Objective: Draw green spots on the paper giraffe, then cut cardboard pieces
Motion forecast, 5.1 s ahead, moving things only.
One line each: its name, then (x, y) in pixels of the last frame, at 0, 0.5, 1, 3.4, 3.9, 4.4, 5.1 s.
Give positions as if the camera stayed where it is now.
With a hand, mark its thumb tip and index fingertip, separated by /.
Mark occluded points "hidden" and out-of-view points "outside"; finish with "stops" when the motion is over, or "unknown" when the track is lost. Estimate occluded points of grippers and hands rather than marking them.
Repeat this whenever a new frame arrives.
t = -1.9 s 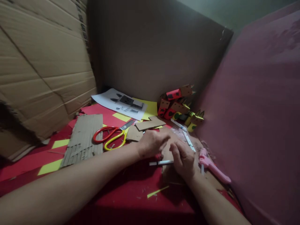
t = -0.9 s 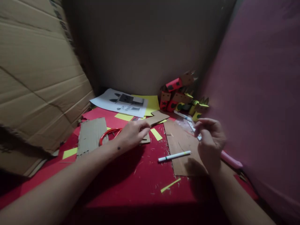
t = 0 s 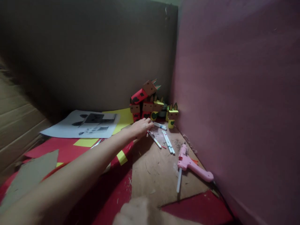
white marker pen: (155, 140) (156, 132) (148, 128) (150, 139) stops
pair of white markers: (168, 142) (169, 147) (151, 127) (155, 137) stops
medium creased cardboard sheet: (19, 128) (19, 128) (19, 128) (19, 128) outside outside outside
left hand: (149, 131)/(154, 131) (176, 156)/(174, 150) (163, 138)/(162, 140) unknown
right hand: outside (153, 165)/(154, 169) (155, 169)/(150, 160) unknown

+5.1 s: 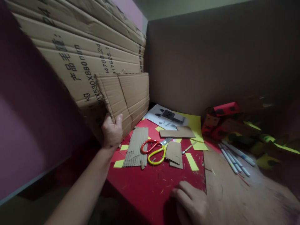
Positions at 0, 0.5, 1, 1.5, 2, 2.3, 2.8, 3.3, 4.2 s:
small torn cardboard rectangle: (137, 148) (137, 148) (138, 138) (140, 138) (130, 130) (169, 138) (193, 153) (190, 160) (193, 165)
medium creased cardboard sheet: (127, 102) (119, 104) stops
left hand: (120, 115)/(118, 115) (116, 119)/(107, 112) (115, 136)/(113, 127) (133, 149)/(132, 139) (124, 138)/(121, 128) (155, 150)/(152, 136) (198, 141)/(193, 143) (195, 145)/(194, 147) (200, 161)/(200, 158)
right hand: (179, 196)/(170, 197) (130, 165)/(130, 162) (130, 157)/(130, 160) (137, 161)/(136, 154) (145, 161)/(140, 148) (170, 145)/(168, 139) (198, 159)/(195, 151) (193, 162)/(191, 157) (197, 162)/(191, 157)

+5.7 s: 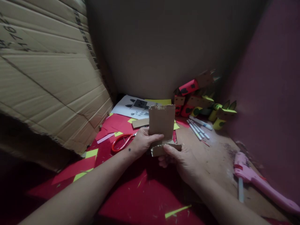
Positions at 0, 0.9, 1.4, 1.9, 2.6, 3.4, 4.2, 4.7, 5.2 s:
small torn cardboard rectangle: (163, 133) (173, 151) (166, 164) (176, 150) (173, 154) (165, 132) (166, 135) (169, 138) (170, 138)
left hand: (165, 136)/(164, 137) (160, 150)/(175, 148) (163, 152)/(173, 157) (164, 138)/(169, 131) (159, 140)/(168, 143) (160, 137)/(164, 135) (160, 137)/(159, 133) (166, 141)/(161, 136) (168, 143)/(160, 139)
right hand: (164, 145)/(160, 153) (166, 146)/(164, 151) (171, 139)/(163, 144) (173, 139)/(169, 140) (169, 143)/(167, 150) (175, 143)/(182, 138) (176, 141)/(178, 144) (172, 145)/(176, 141) (174, 145)/(176, 137)

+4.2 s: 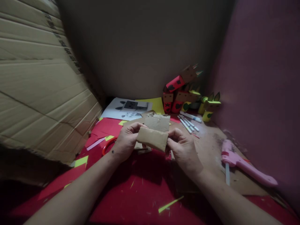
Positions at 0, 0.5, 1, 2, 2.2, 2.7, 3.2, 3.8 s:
small torn cardboard rectangle: (154, 133) (157, 135) (158, 136) (162, 134) (160, 134) (155, 126) (146, 140) (148, 145)
left hand: (149, 136)/(147, 131) (154, 139)/(149, 135) (155, 141)/(148, 138) (156, 141)/(158, 130) (160, 145)/(161, 142) (154, 143)/(157, 142) (148, 132)/(150, 122) (145, 133)/(147, 119)
right hand: (163, 138)/(166, 140) (160, 142)/(164, 138) (162, 141)/(164, 134) (164, 139)/(164, 130) (161, 141)/(160, 133) (175, 123)/(164, 129) (157, 157)/(143, 157) (149, 158)/(147, 143)

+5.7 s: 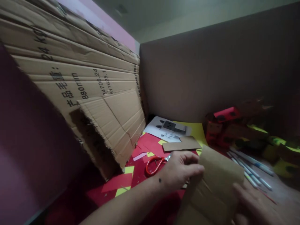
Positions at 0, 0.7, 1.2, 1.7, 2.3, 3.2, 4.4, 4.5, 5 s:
small torn cardboard rectangle: (212, 187) (217, 204) (224, 213) (221, 210) (233, 208) outside (196, 200) (194, 198) (212, 191)
medium creased cardboard sheet: (117, 124) (117, 120) (154, 131) (170, 146) (166, 143) (174, 140) (176, 183) (175, 176) (174, 181)
left hand: (205, 167)/(204, 168) (112, 135)/(101, 149) (138, 138)/(131, 144) (144, 143)/(140, 143) (141, 138)/(139, 130) (146, 135)/(145, 134) unknown

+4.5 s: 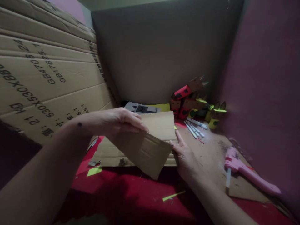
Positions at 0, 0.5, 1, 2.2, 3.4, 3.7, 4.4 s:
small torn cardboard rectangle: (141, 149) (162, 145) (166, 147) (162, 145) (163, 145) (164, 144) (163, 147)
left hand: (138, 132)/(144, 125) (163, 130)/(171, 140) (175, 138)/(176, 143) (162, 171)/(169, 151) (164, 170)/(168, 150) (163, 170)/(168, 150) (162, 182)/(166, 151)
right hand: (169, 140)/(172, 126) (173, 139)/(170, 139) (167, 149)/(168, 140) (166, 150)/(165, 144) (172, 139)/(163, 138) (167, 144)/(164, 143) (164, 150)/(164, 145)

